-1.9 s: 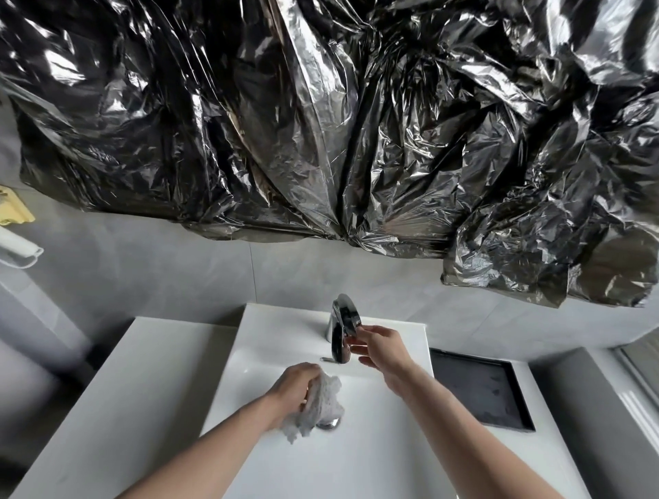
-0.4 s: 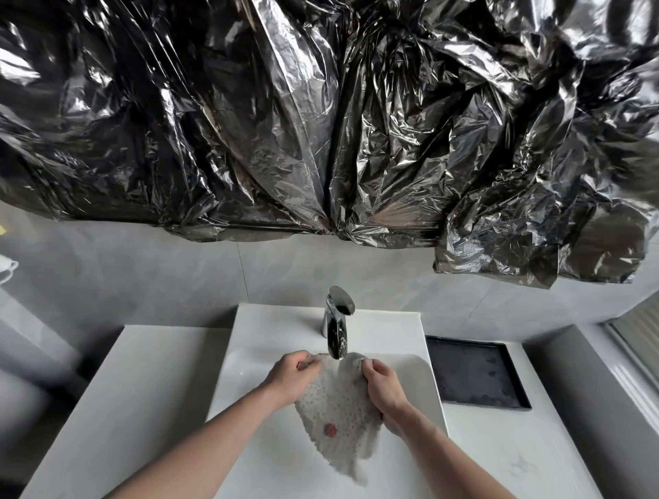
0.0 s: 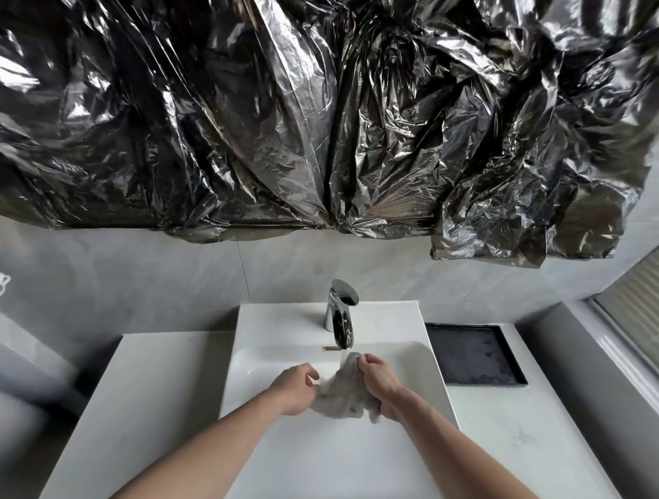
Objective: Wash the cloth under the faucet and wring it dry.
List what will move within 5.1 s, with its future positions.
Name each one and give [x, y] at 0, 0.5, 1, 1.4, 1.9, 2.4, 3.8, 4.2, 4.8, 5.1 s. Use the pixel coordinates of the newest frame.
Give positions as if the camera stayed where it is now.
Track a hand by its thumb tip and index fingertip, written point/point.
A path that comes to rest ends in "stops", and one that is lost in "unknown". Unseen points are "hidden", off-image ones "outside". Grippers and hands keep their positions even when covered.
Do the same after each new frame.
gray cloth: [345, 391] [355, 392] [328, 377] [346, 382] [354, 369] [336, 364] [349, 366] [336, 371] [344, 364] [356, 367]
left hand: [320, 386]/[317, 378] [334, 367]/[332, 373] [302, 361]/[301, 366] [341, 381]/[331, 364] [346, 358]/[348, 364] [313, 377]/[308, 364] [349, 375]/[351, 364] [329, 358]/[322, 371] [336, 353]/[321, 357] [331, 373]/[335, 357]
right hand: [360, 361]/[350, 371] [363, 380]/[357, 374] [340, 367]/[345, 373] [339, 367]/[336, 376] [364, 398]/[354, 364] [332, 368]/[337, 373] [352, 356]/[355, 369] [358, 374]/[345, 355] [351, 373]/[357, 383] [363, 367]/[356, 375]

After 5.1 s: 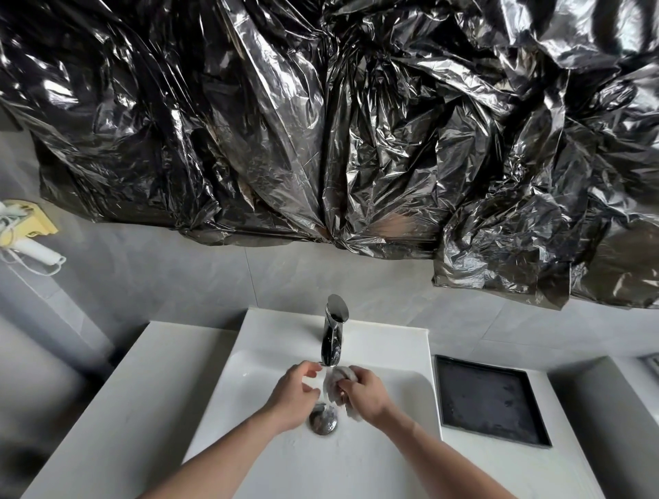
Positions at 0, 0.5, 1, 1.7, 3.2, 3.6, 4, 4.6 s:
gray cloth: [340, 387] [338, 389] [329, 375] [322, 389] [321, 400] [328, 392] [332, 402] [328, 394]
left hand: [315, 389]/[322, 373] [329, 371]/[321, 389] [327, 367]/[322, 388] [315, 390]/[312, 403] [308, 395]/[313, 385] [319, 393]/[325, 384] [324, 368]/[327, 388] [309, 341]/[316, 325]
right hand: [347, 388]/[338, 395] [353, 385]/[356, 397] [338, 366]/[346, 381] [323, 369]/[315, 396] [312, 378]/[314, 398] [318, 375]/[324, 400] [344, 370]/[311, 398] [320, 388]/[320, 390]

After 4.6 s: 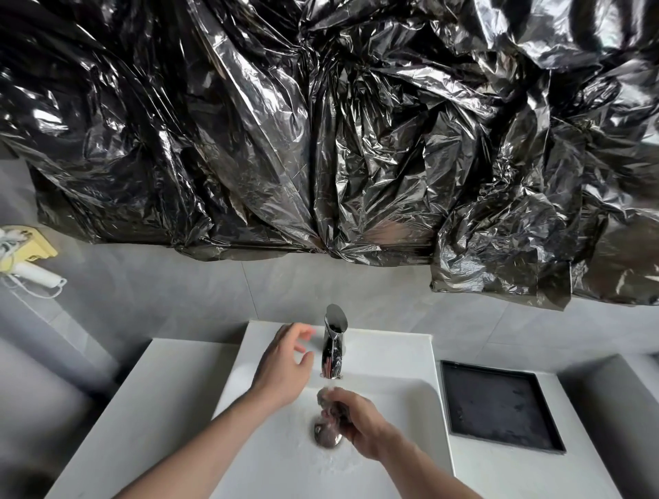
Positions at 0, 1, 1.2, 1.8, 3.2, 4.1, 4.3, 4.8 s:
gray cloth: [331, 407] [369, 430] [366, 439] [339, 396] hidden hidden [337, 417] hidden
left hand: [308, 354]/[314, 337] [316, 419]/[353, 378] [318, 456]/[365, 409] [321, 389]/[332, 380] [318, 385]/[328, 388] [323, 426]/[367, 382] [334, 411]/[348, 395] [322, 389]/[331, 392]
right hand: [322, 401]/[322, 403] [352, 464]/[360, 443] [355, 477]/[362, 461] [341, 430]/[341, 426] [353, 403]/[350, 413] [338, 439]/[361, 412] [323, 482]/[347, 440] [360, 409]/[352, 416]

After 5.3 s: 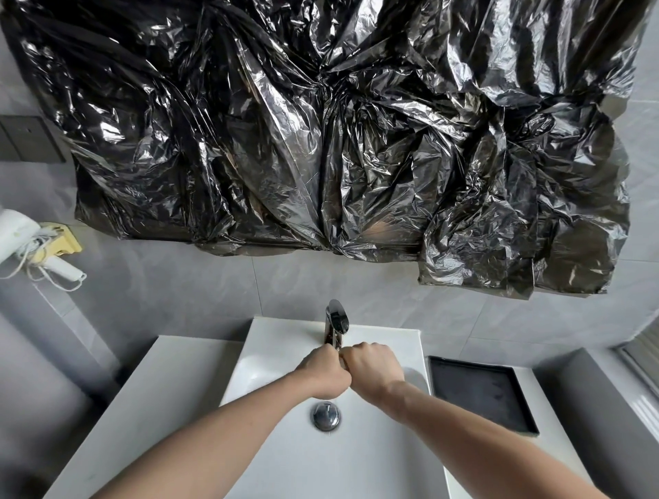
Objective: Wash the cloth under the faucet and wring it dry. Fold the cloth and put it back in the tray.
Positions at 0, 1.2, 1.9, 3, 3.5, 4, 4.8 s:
gray cloth: hidden [347, 414] outside outside outside outside outside
left hand: [337, 376]/[337, 380] [331, 407]/[333, 406] outside/[311, 497] outside outside outside outside
right hand: [355, 365]/[350, 371] [350, 439]/[354, 406] [376, 490]/outside outside outside outside outside

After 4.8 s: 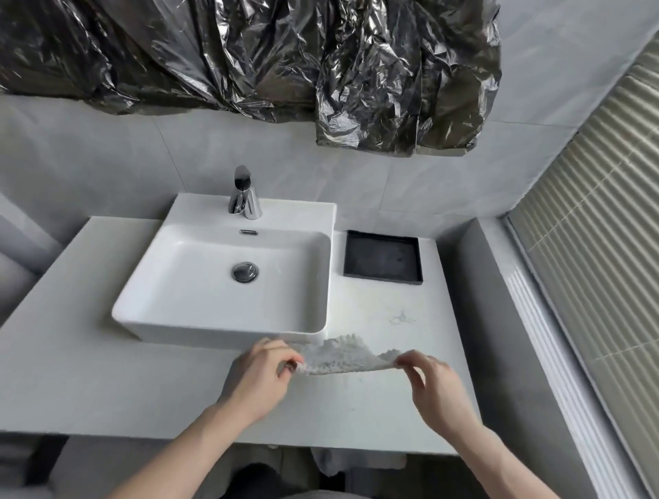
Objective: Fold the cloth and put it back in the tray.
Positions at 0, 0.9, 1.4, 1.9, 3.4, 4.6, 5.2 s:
gray cloth: [343, 357] [338, 408] [337, 404] [323, 405] [367, 345] [383, 244] [378, 252]
left hand: [289, 364]/[301, 361] [291, 414]/[290, 421] [303, 439]/[316, 413] [293, 428]/[303, 405] [324, 352]/[327, 332] [373, 236]/[366, 227] [355, 269]/[368, 260]
right hand: [407, 366]/[397, 366] [393, 379]/[371, 377] [373, 395]/[387, 380] [347, 376]/[352, 382] [373, 339]/[373, 337] [395, 245]/[398, 237] [391, 276]/[384, 261]

